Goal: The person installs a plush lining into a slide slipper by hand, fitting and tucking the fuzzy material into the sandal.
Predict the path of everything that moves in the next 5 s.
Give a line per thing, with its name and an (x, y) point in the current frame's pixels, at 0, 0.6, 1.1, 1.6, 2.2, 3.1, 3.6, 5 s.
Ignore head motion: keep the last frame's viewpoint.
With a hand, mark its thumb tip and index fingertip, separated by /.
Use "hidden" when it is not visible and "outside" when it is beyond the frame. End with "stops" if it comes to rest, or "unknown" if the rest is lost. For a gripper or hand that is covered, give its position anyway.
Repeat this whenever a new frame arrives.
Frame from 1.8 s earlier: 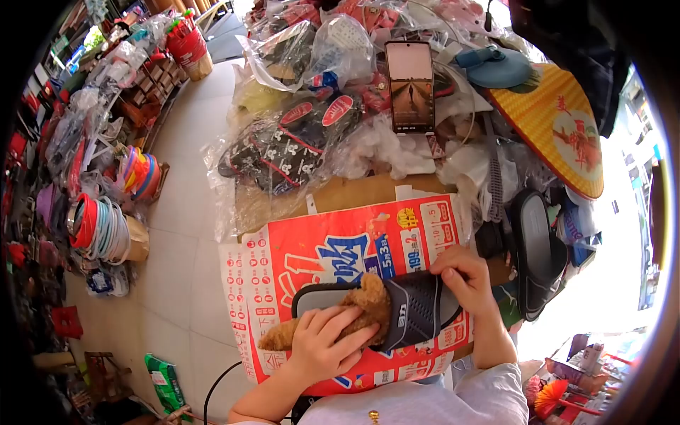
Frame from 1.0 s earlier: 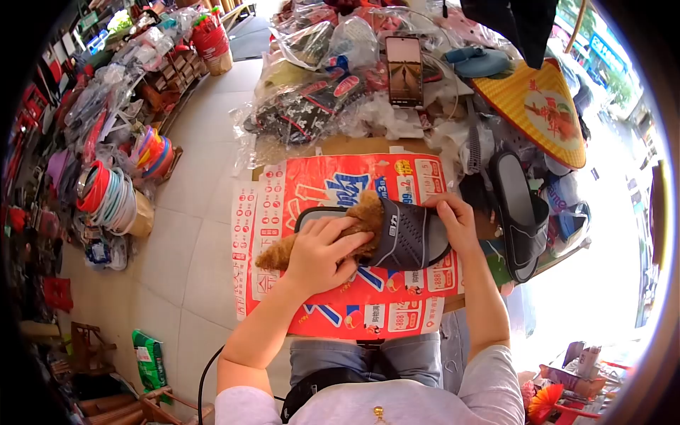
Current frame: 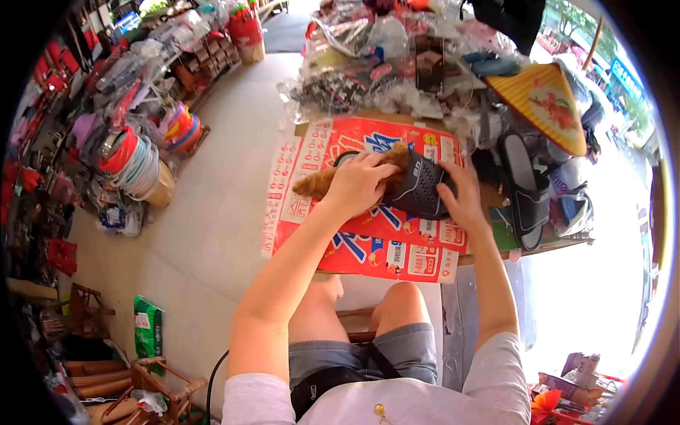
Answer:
brown plush cloth: (367, 170) (381, 158) (357, 181) (357, 181) (357, 181) (357, 181) (357, 181) (377, 180)
black slide slipper with grey insole: (409, 187) (410, 183) (400, 195) (400, 195) (400, 195) (400, 195) (400, 195) (445, 179)
green and yellow tape measure: hidden hidden (310, 240) (310, 240) (310, 240) (316, 251) (253, 266) (344, 133)
left hand: (380, 183)/(395, 169) (376, 173)/(384, 159) (210, 259)/(207, 244) (252, 327)/(248, 314) (262, 323)/(257, 316) (248, 335)/(246, 333) (250, 330)/(247, 326) (115, 321)/(119, 314)
right hand: (439, 186)/(441, 162) (439, 187)/(441, 162) (308, 263)/(291, 251) (293, 314)/(286, 309) (262, 283)/(262, 276) (315, 257)/(316, 244) (251, 273)/(253, 261) (412, 188)/(401, 161)

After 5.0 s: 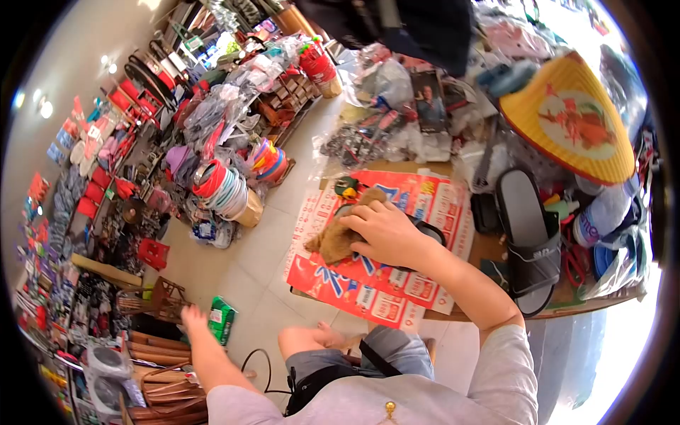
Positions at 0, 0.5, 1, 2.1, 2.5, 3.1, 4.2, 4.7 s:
black slide slipper with grey insole: (416, 234) (397, 248) (385, 235) (385, 235) (385, 235) (385, 235) (388, 238) (380, 240)
left hand: (182, 305)/(187, 301) (320, 272)/(317, 246) (335, 273)/(324, 239) (336, 274)/(328, 228) (336, 276)/(330, 230) (318, 225)/(322, 209) (349, 196)/(346, 178) (349, 198)/(344, 177)
right hand: (354, 246)/(346, 224) (379, 233)/(377, 201) (222, 414)/(184, 376) (353, 276)/(356, 260) (353, 273)/(354, 266) (351, 283)/(351, 278) (372, 265)/(362, 235) (365, 250)/(367, 220)

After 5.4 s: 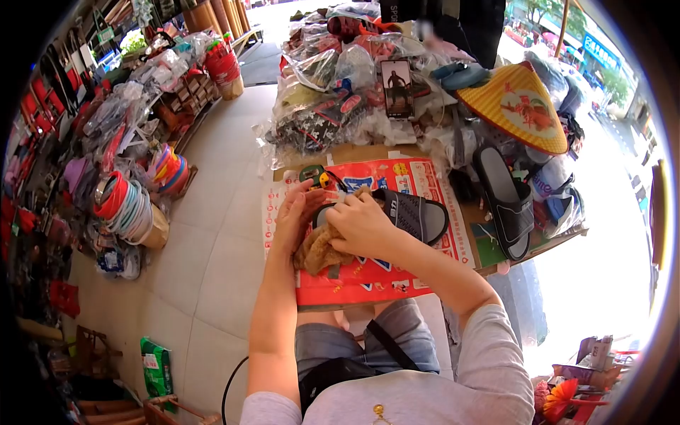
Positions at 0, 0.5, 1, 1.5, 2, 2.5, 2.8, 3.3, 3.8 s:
brown plush cloth: (327, 242) (375, 212) (405, 211) (407, 227) (392, 211) (402, 209) (403, 205) (425, 193) (399, 200)
black slide slipper with grey insole: (399, 216) (369, 228) (379, 227) (373, 231) (370, 224) (377, 221) (374, 219) (382, 220) (372, 221)
left hand: (299, 193)/(308, 180) (352, 228)/(349, 206) (351, 228)/(351, 209) stops
right hand: (335, 241)/(339, 219) (405, 217)/(399, 197) (417, 213)/(415, 199) (413, 226)/(412, 209) (413, 233)/(408, 214) (418, 231)/(412, 209) (401, 228)/(427, 195) (429, 214)/(441, 182) (399, 232)/(415, 180)

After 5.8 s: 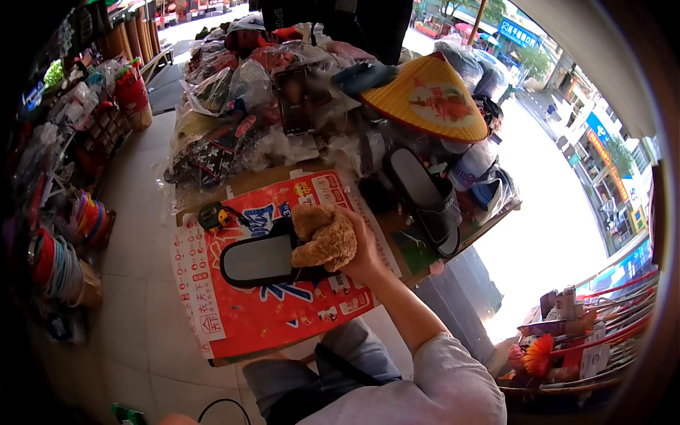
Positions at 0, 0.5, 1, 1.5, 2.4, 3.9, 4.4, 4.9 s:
brown plush cloth: (323, 237) (327, 235) (327, 230) (326, 235) (318, 257) (279, 263) (301, 249) (309, 249)
black slide slipper with grey insole: (278, 257) (279, 256) (281, 255) (277, 253) (280, 252) (253, 263) (261, 261) (264, 261)
right hand: (316, 260)/(337, 207) (317, 258)/(337, 207) (315, 252)/(337, 203) (319, 250)/(339, 206) (325, 285)/(306, 240) (284, 279)/(274, 251) (303, 254)/(291, 233) (314, 255)/(302, 230)

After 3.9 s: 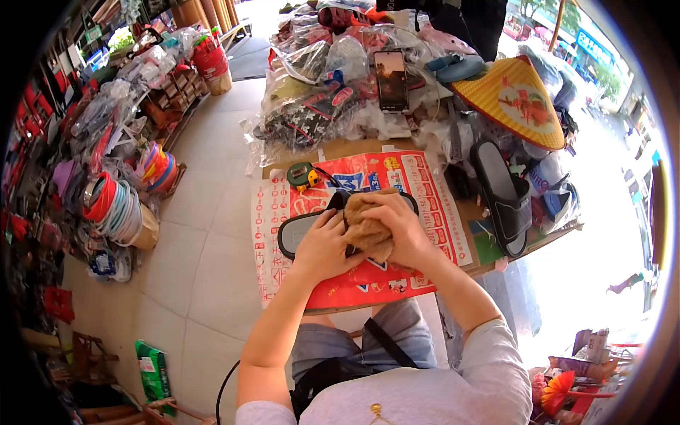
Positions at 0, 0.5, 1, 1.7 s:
brown plush cloth: (367, 225) (388, 216) (396, 218) (402, 229)
right hand: (367, 242)/(366, 212) (388, 223)/(383, 199) (399, 225)/(394, 198) (396, 244)/(401, 213)

